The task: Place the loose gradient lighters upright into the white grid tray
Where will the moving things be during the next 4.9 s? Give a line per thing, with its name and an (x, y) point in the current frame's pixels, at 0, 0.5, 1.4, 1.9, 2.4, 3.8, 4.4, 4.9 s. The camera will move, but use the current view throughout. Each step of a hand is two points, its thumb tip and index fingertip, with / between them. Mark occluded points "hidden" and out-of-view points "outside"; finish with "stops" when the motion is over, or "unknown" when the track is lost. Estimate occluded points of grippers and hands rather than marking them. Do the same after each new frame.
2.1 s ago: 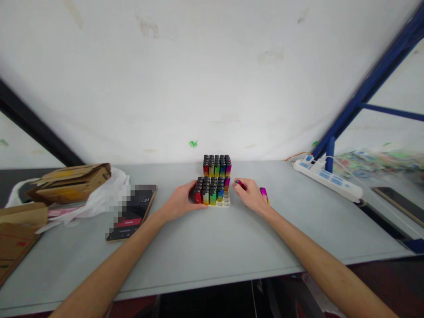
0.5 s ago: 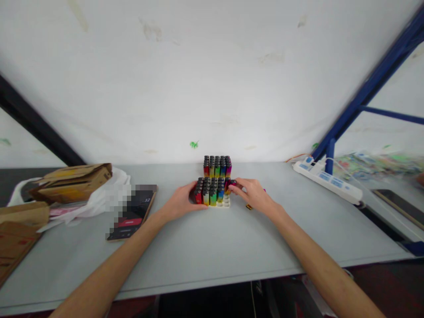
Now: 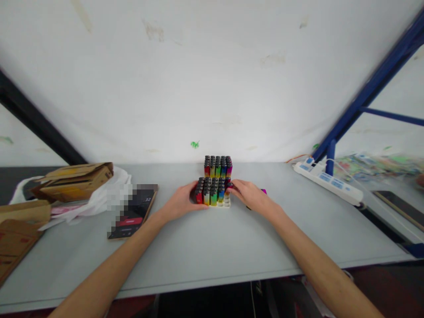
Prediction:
purple-yellow gradient lighter: (249, 208) (249, 208) (250, 200) (241, 178) (243, 185) (244, 185) (243, 185) (241, 182)
right hand: (227, 190)/(230, 191) (243, 181)/(245, 184) (243, 194)/(244, 187) (235, 177)/(237, 184) (234, 182)/(244, 193) (234, 182)/(243, 192) (235, 183)/(242, 192) (234, 180)/(233, 185)

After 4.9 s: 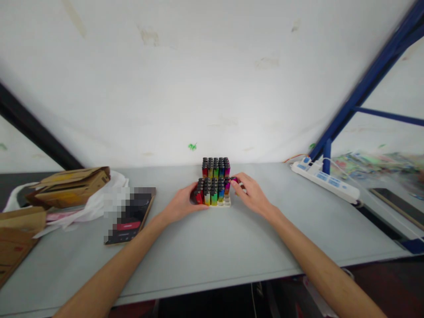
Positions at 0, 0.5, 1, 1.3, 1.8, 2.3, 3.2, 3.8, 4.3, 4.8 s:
purple-yellow gradient lighter: (239, 184) (234, 188) (229, 192) stops
purple-yellow gradient lighter: hidden hidden hidden hidden (252, 187) (249, 176) (247, 185) (242, 187) stops
right hand: (233, 181)/(232, 187) (230, 190)/(231, 193) (228, 191)/(230, 193) (235, 190)/(235, 191) (248, 188)/(249, 185) (243, 175)/(243, 181) (238, 183)/(244, 192) (232, 183)/(242, 195) (232, 184)/(243, 194) (235, 186)/(244, 194)

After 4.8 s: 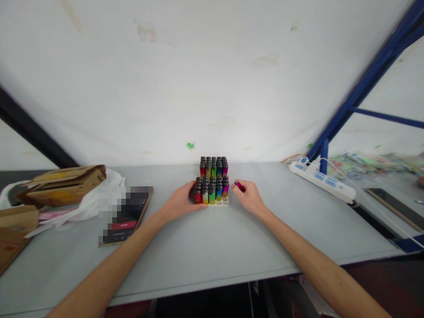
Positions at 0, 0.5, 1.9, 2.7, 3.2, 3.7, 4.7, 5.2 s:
purple-yellow gradient lighter: (240, 186) (236, 185) (227, 191) (230, 192) stops
red-yellow gradient lighter: (198, 197) (198, 197) (198, 197) (196, 190) (191, 191) (187, 195) (179, 201) (179, 201)
red-yellow gradient lighter: hidden hidden hidden hidden hidden hidden (188, 188) (200, 199)
left hand: (208, 205)/(202, 184) (207, 205)/(202, 185) (202, 200)/(200, 177) (200, 195)/(196, 179) (198, 192)/(192, 184) (197, 191)/(194, 188) (193, 188)/(190, 184) (200, 191)/(197, 179)
right hand: (232, 186)/(241, 193) (229, 182)/(234, 190) (225, 192)/(226, 194) (222, 197)/(227, 186) (215, 206)/(221, 177) (220, 206)/(223, 179) (224, 205)/(226, 180) (224, 204)/(225, 179)

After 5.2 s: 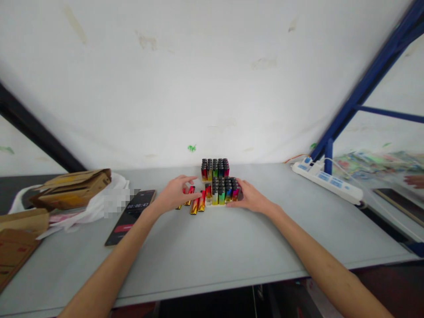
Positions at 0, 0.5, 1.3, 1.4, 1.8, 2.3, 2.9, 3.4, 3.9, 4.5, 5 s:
red-yellow gradient lighter: (180, 206) (180, 206) (177, 193) (176, 193) (171, 193) stops
red-yellow gradient lighter: (195, 205) (195, 205) (196, 206) (193, 205) (194, 200) (194, 201) (188, 187) (189, 192) (187, 194) (188, 194) (193, 182)
red-yellow gradient lighter: (202, 201) (202, 201) (201, 200) (197, 198) (190, 197) stops
red-yellow gradient lighter: (208, 191) (193, 179) hidden hidden hidden hidden hidden hidden hidden hidden hidden
left hand: (202, 193)/(200, 180) (197, 180)/(197, 179) (204, 203)/(206, 190) (201, 201)/(203, 189) (203, 199)/(201, 184) (205, 214)/(200, 191) (197, 185)/(193, 178) (193, 180)/(193, 200) (193, 185)/(188, 202) (193, 185)/(189, 202) (197, 171)/(195, 188)
right hand: (226, 206)/(227, 180) (226, 207)/(228, 182) (231, 206)/(231, 180) (234, 205)/(233, 179) (235, 206)/(233, 179) (231, 207)/(231, 181) stops

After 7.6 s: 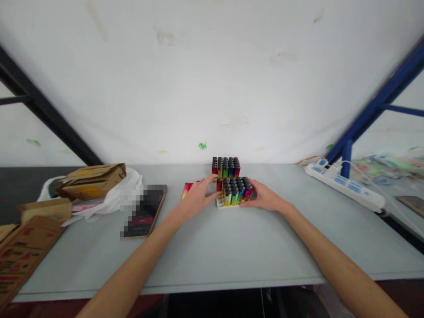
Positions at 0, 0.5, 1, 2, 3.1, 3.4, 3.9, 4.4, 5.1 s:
red-yellow gradient lighter: (202, 200) (202, 200) (203, 196) (202, 176) (201, 185) (202, 185) (202, 185) (203, 185) (212, 181)
left hand: (217, 190)/(218, 177) (189, 198)/(183, 181) (205, 207)/(203, 187) (210, 173)/(208, 175) (202, 179)/(201, 191) (204, 174)/(203, 191) (205, 177)/(205, 190) (206, 178)/(206, 188) (216, 183)/(216, 180)

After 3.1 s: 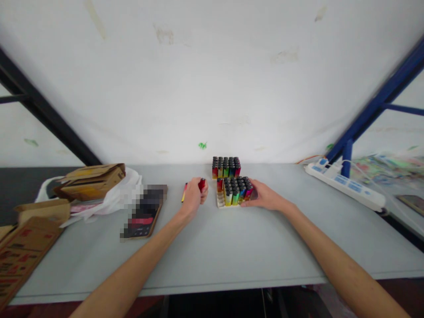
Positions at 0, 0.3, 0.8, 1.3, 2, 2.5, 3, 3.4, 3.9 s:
red-yellow gradient lighter: (201, 185) (203, 185) (203, 185) (204, 185) (212, 181) (220, 189) stops
left hand: (203, 179)/(201, 191) (205, 174)/(204, 191) (206, 177)/(206, 190) (207, 178)/(206, 188) (217, 183)/(217, 180) (222, 191)/(223, 186) (223, 192)/(220, 183) (197, 183)/(189, 187) (204, 183)/(196, 183)

